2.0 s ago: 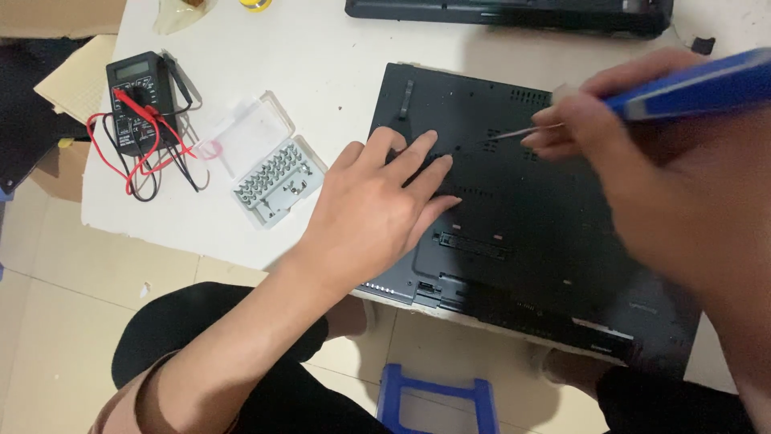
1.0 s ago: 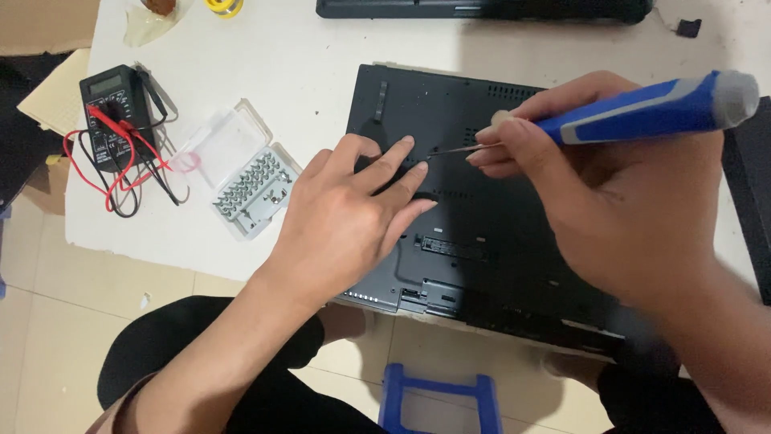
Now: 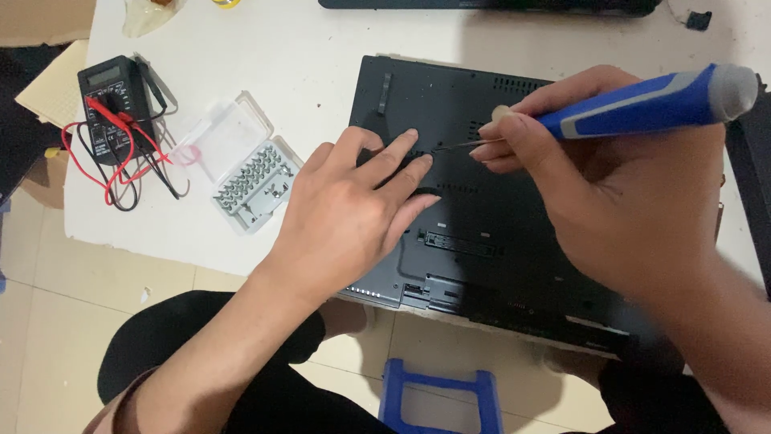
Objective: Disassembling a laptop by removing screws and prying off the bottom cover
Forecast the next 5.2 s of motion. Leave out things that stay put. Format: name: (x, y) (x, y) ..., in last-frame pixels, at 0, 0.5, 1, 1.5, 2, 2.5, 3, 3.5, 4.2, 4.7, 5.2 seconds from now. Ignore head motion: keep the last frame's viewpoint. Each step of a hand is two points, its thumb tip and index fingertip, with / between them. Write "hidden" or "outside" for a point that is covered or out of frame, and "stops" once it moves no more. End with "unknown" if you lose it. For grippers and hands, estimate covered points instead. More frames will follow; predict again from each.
blue and grey screwdriver: (602, 116) (597, 117) (599, 111) (626, 91) (633, 88) (679, 76) (690, 92) (687, 96) (690, 102) stops
left hand: (434, 198)/(425, 160) (434, 197)/(423, 155) (433, 198)/(421, 161) (436, 174)/(419, 137) (438, 162)/(425, 163) (405, 136)/(392, 151) (437, 146)/(433, 143) (438, 188)/(416, 129) (427, 136)/(418, 140) (441, 150)/(436, 156) (444, 169)/(433, 155)
right hand: (495, 118)/(509, 121) (490, 121)/(504, 125) (498, 111)/(510, 118) (533, 78)/(530, 98) (532, 81)/(530, 91) (594, 78)/(588, 62) (598, 87)/(593, 78) (604, 87)/(597, 82) (610, 94)/(604, 85) stops

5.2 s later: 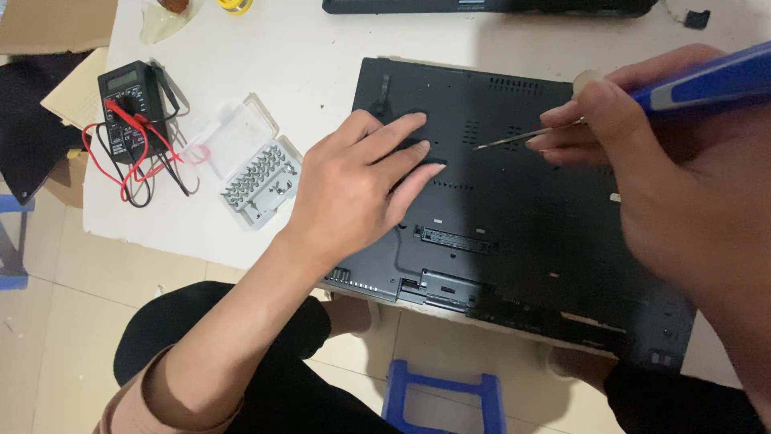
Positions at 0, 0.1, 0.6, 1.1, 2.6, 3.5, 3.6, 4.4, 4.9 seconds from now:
blue and grey screwdriver: (665, 96) (657, 99) (593, 106) (597, 96) (532, 85) (399, 49) (402, 48) (409, 73) (430, 74)
left hand: (437, 162)/(427, 149) (438, 165)/(418, 147) (432, 170)/(419, 155) (434, 166)/(424, 156) (434, 166)/(423, 153) (421, 129)/(425, 140) (418, 129)/(426, 140) (420, 127)/(423, 145) (439, 117)/(376, 140)
right hand: (585, 91)/(582, 79) (578, 94)/(581, 81) (514, 99)/(529, 98) (514, 90)/(525, 99) (441, 98)/(476, 111) (393, 52)/(439, 64) (400, 53)/(447, 60) (401, 48)/(438, 77) (395, 33)/(515, 89)

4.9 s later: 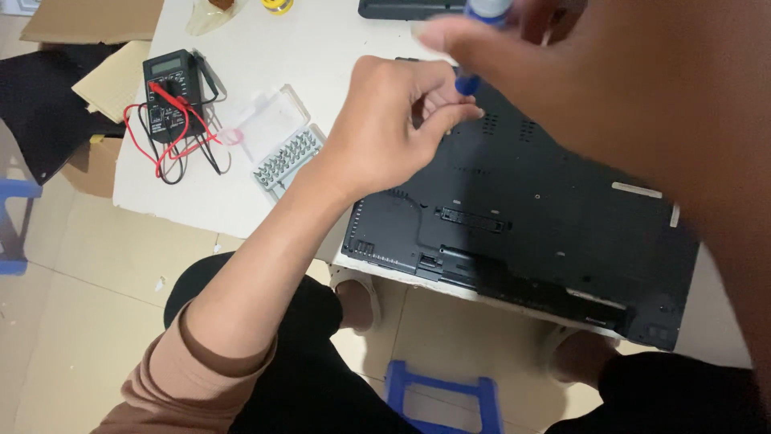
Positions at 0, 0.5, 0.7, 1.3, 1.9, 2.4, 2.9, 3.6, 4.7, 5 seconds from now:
blue and grey screwdriver: (472, 66) (480, 72) (467, 76) (473, 73) (483, 69) (492, 46) (484, 50) (487, 43) (482, 59) (481, 41)
left hand: (474, 107)/(420, 121) (489, 122)/(450, 127) (483, 112)/(437, 125) (494, 119)/(445, 132) (504, 110)/(458, 112) (480, 64)/(462, 103) (471, 59)/(478, 85) (478, 68)/(480, 54) (468, 63)/(494, 47) (468, 76)/(459, 72)
right hand: (445, 30)/(547, 80) (447, 33)/(535, 76) (442, 39)/(551, 88) (437, 50)/(544, 91) (455, 38)/(535, 24) (474, 25)/(539, 40) (472, 34)/outside (439, 44)/(529, 31) (467, 36)/(492, 17) (427, 32)/(515, 43)

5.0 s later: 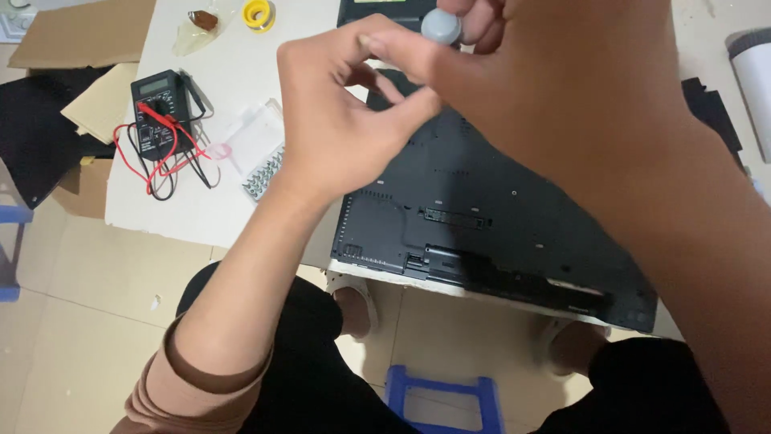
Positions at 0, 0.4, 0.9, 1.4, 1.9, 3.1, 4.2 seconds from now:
blue and grey screwdriver: (441, 51) (453, 47) (448, 42) (457, 55) (422, 49) (424, 50) (572, 51)
left hand: (431, 83)/(423, 80) (441, 85)/(441, 80) (431, 77)/(455, 89) (409, 70)/(450, 51) (425, 85)/(426, 86) (439, 142)/(443, 91) (441, 154)/(433, 122)
right hand: (392, 45)/(473, 51) (423, 59)/(502, 43) (419, 56)/(432, 25) (450, 38)/(444, 15) (417, 67)/(412, 5) (390, 80)/(416, 41) (523, 49)/(519, 66)

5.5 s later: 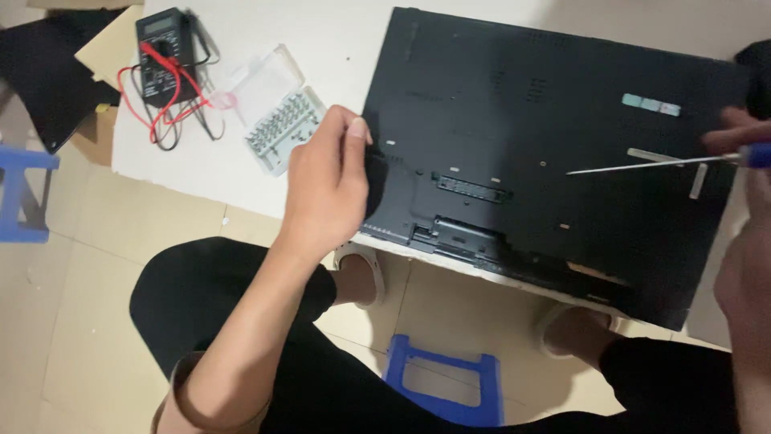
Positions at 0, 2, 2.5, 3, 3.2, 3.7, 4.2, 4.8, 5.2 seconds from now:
blue and grey screwdriver: (735, 157) hidden (710, 219) (759, 146) outside (759, 128) (770, 133) stops
left hand: (356, 124)/(364, 148) (320, 105)/(335, 133) (355, 100)/(356, 133) (328, 29)/(322, 32) (275, 98)/(275, 94) (299, 133)/(300, 122) (409, 87)/(367, 65) (417, 59)/(383, 127) (421, 56)/(378, 95)

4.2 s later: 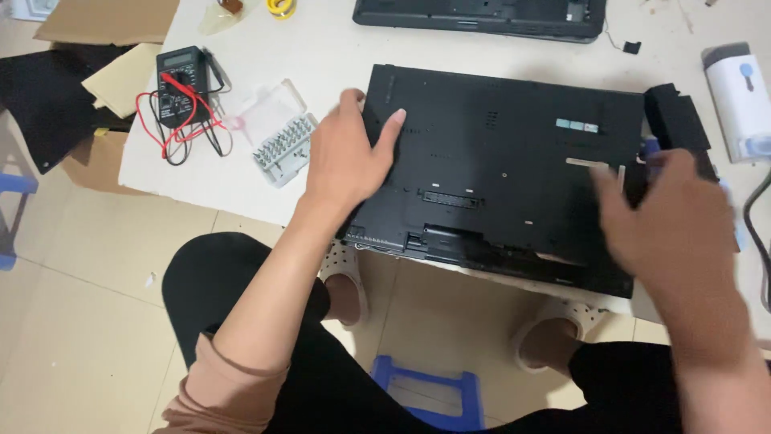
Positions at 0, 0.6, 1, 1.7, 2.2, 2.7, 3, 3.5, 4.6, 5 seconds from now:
black ThinkPad laptop: (496, 175) (493, 177) (501, 176) (495, 151) (504, 129) (511, 103) (497, 169) (478, 192) (512, 163) (504, 162)
left hand: (396, 113)/(362, 97) (402, 93)/(373, 146) (406, 90)/(369, 121) (399, 57)/(390, 77) (382, 34)/(382, 43) (334, 80)/(301, 22) (309, 146)/(310, 108) (330, 188)/(303, 149) (309, 172)/(323, 144) (334, 187)/(331, 168)
right hand: (603, 167)/(660, 168) (589, 135)/(658, 171) (611, 133)/(642, 202) (623, 103)/(625, 123) (631, 131)/(653, 108) (618, 181)/(707, 137) (645, 255)/(672, 209) (594, 291)/(575, 234) (621, 215)/(606, 176) (613, 211)/(597, 176)

